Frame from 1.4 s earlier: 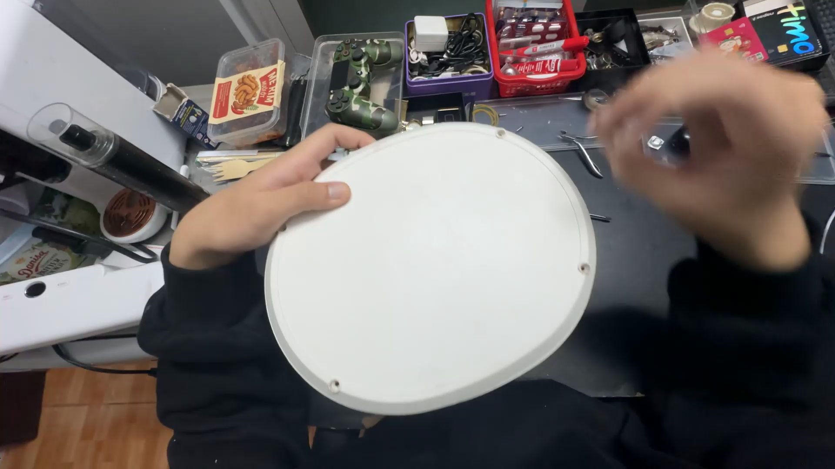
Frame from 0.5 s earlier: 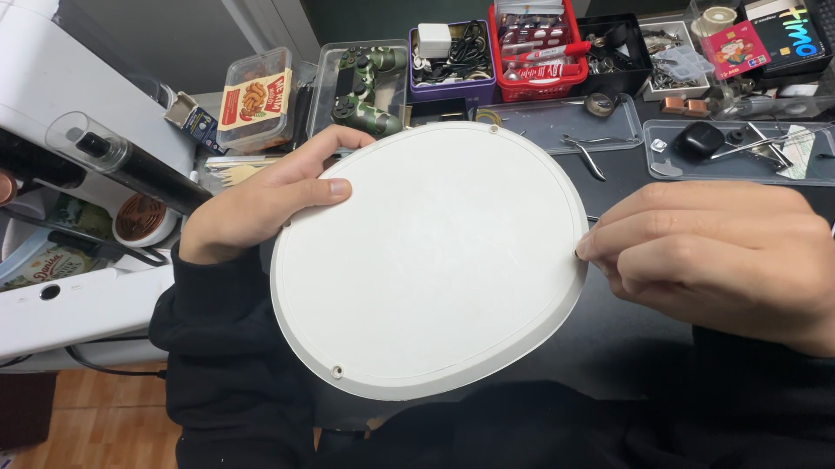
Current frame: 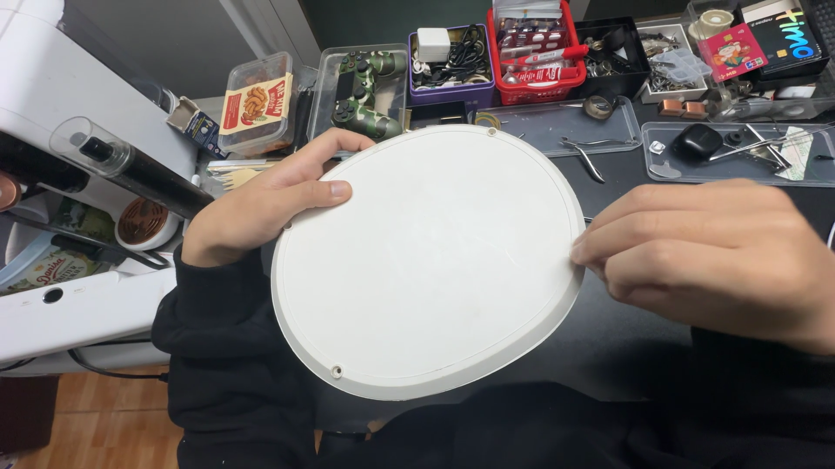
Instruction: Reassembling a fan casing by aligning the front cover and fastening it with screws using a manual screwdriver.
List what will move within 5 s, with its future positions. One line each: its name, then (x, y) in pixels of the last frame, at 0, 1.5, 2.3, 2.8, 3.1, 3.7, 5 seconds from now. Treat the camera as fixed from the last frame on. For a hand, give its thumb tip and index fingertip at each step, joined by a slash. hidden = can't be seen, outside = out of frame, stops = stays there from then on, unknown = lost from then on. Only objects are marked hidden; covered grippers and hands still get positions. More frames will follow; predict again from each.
red-handled screwdriver: hidden hidden (749, 230) (731, 226) (728, 236) (684, 206) (721, 229)
small metal screw: hidden (581, 265) (581, 265) (581, 265) (584, 271) (618, 277) (606, 282)
left hand: (354, 188)/(379, 160) (330, 168)/(335, 105) (461, 396)/(489, 300) (466, 399)/(490, 303) (467, 400)/(488, 303) (456, 409)/(497, 305) (459, 403)/(487, 307)
right hand: (599, 262)/(626, 282) (533, 202)/(532, 201) (799, 224)/(742, 187) (803, 256)/(724, 184) (788, 269)/(705, 198) (643, 255)/(759, 118) (651, 254)/(777, 168)

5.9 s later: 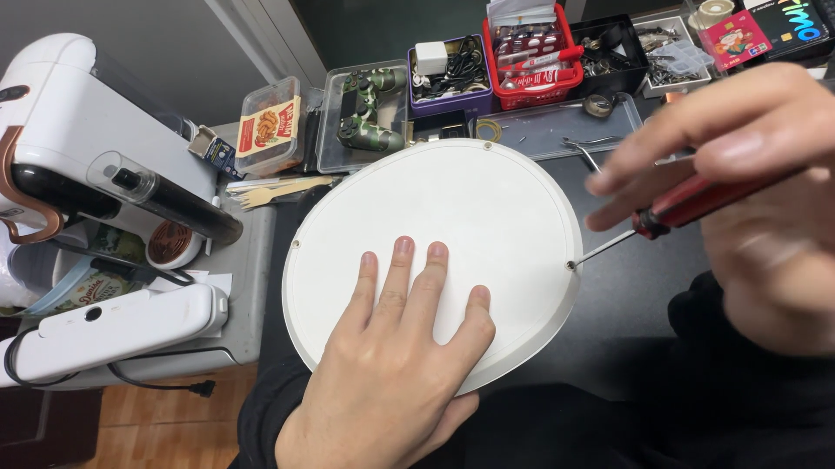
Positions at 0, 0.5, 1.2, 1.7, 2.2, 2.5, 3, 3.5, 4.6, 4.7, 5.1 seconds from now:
red-handled screwdriver: (678, 208) (686, 225) (688, 233) (682, 222) (683, 230) (692, 240) (679, 224) (682, 223) (677, 201) (672, 201) (678, 219)
left hand: (461, 398)/(480, 301) (461, 399)/(483, 302) (462, 394)/(484, 302) (465, 392)/(484, 302) (466, 395)/(483, 302) (463, 395)/(485, 306) (464, 389)/(488, 307) (463, 380)/(484, 305) (511, 374)/(483, 301) stops
right hand: (805, 209)/(714, 148) (633, 271)/(724, 171) (654, 282)/(746, 160) (633, 234)/(676, 183) outside/(732, 160) (654, 251)/(716, 196) (681, 246)/(729, 151) (729, 236)/(729, 148) (736, 181)/(725, 129) (705, 235)/(728, 120) (721, 188)/(718, 162)

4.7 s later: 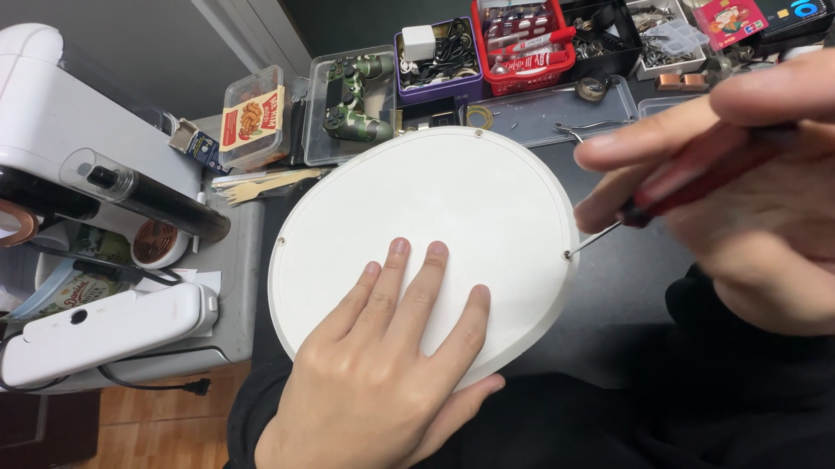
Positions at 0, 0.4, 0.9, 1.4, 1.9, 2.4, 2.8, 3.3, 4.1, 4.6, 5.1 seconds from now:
red-handled screwdriver: (668, 186) (674, 206) (670, 197) (686, 203) (662, 200) (665, 203) (674, 200) (679, 221) (686, 225) (653, 217) (691, 198)
left hand: (505, 371)/(478, 300) (508, 371)/(481, 301) (511, 375)/(481, 301) (510, 372)/(479, 300) (517, 375)/(488, 310) (515, 378)/(489, 314) (511, 379)/(484, 312) (509, 385)/(483, 316) (514, 385)/(486, 318) (514, 400)/(487, 326) (503, 382)/(471, 328)
right hand: (702, 222)/(728, 97) (720, 171)/(718, 144) outside/(721, 123) (658, 271)/(752, 126) (617, 248)/(739, 122) (628, 241)/(740, 117) (733, 228)/(737, 120) (755, 155)/(642, 184) (653, 281)/(748, 162) (628, 247)/(702, 159) (647, 258)/(741, 117)

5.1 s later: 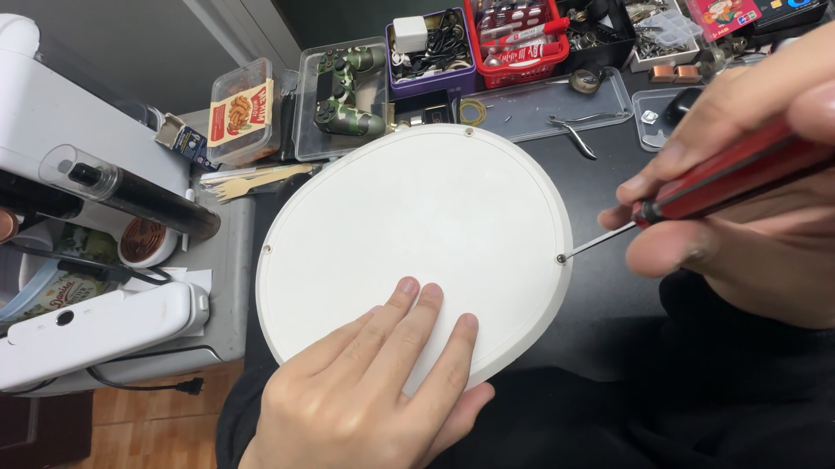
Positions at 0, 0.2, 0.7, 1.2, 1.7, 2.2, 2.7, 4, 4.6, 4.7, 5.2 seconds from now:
white oval fan cover: (414, 262) (414, 261) (415, 263) (418, 256) (421, 249) (427, 248) (401, 251) (435, 256) stops
red-handled screwdriver: (689, 194) (703, 193) (731, 114) (625, 256) (640, 225) (651, 213) (650, 210) (640, 262) (631, 271) (633, 272) (627, 262)
left hand: (498, 383)/(465, 328) (498, 383)/(465, 331) (498, 386)/(459, 330) (493, 379)/(456, 322) (479, 357)/(441, 307) (254, 277)/(317, 236) (243, 283)/(272, 238) (293, 350)/(336, 285) (319, 395)/(328, 291) (308, 388)/(328, 295) (328, 421)/(334, 294)
right hand: (644, 255)/(741, 110) (684, 251)/(702, 140) (683, 119)/(722, 62) (588, 247)/(557, 253) (582, 209)/(564, 201) (589, 159)/(572, 182) (572, 184)/(572, 190) (619, 236)/(580, 235) (610, 229)/(582, 249) (613, 237)/(586, 249) (602, 233)/(584, 242)

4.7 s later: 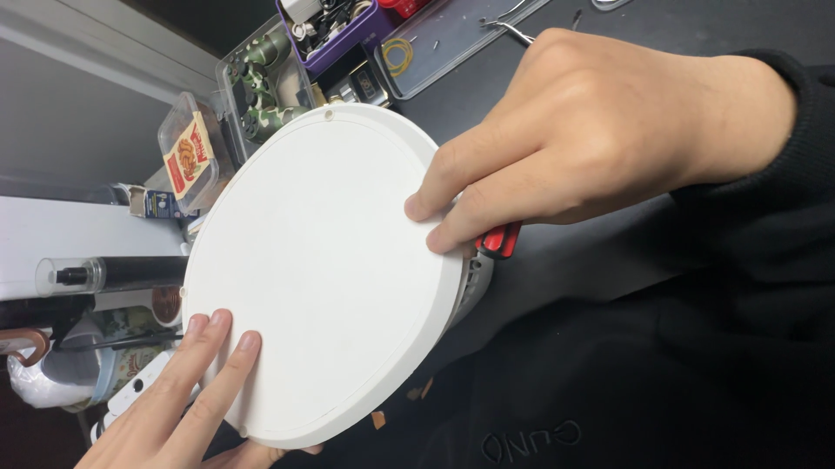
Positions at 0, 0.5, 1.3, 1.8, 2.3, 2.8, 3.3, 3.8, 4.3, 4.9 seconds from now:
white oval fan cover: (324, 275) (324, 272) (323, 265) (319, 261) (319, 262) (317, 259) (321, 258) (321, 263) (322, 268) (313, 273)
red-handled screwdriver: (498, 240) (491, 227) (483, 217) (477, 211) (475, 215) (472, 214) (479, 212) (504, 213) (511, 208) (515, 238)
left hand: (281, 424)/(249, 342) (313, 445)/(254, 340) (311, 416)/(244, 331) (313, 408)/(245, 327) (306, 417)/(244, 329) (302, 405)/(239, 323) (313, 399)/(248, 319) (329, 401)/(259, 329) (290, 362)/(264, 328) (349, 396)/(261, 328)
right hand: (456, 208)/(440, 228) (445, 205)/(437, 219) (436, 187)/(432, 210) (432, 174)/(429, 204) (435, 157)/(431, 203) (432, 155)/(428, 201) (438, 156)/(439, 200) (470, 161)/(423, 209) (460, 197)/(424, 198) (452, 244)/(438, 236)

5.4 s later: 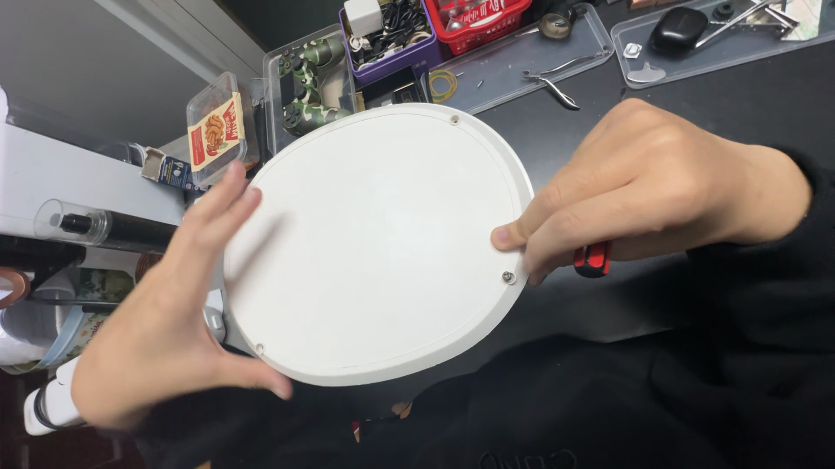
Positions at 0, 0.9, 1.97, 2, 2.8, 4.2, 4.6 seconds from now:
white oval fan cover: (377, 245) (368, 254) stops
red-handled screwdriver: (592, 258) (585, 252) (687, 168) (723, 130) (609, 126) (605, 164) (579, 148)
small metal screw: (508, 276) (508, 276) (508, 276) (508, 276) (490, 263) (508, 259) (493, 263)
left hand: (286, 397)/(257, 193) (276, 396)/(260, 195) (411, 293)/(426, 266) (411, 292)/(426, 265) (412, 294)/(430, 261) stops
right hand: (558, 253)/(525, 263) (520, 269)/(493, 248) (608, 253)/(557, 198) (652, 236)/(582, 177) (648, 174)/(601, 63) (545, 229)/(550, 151) (662, 203)/(608, 19)

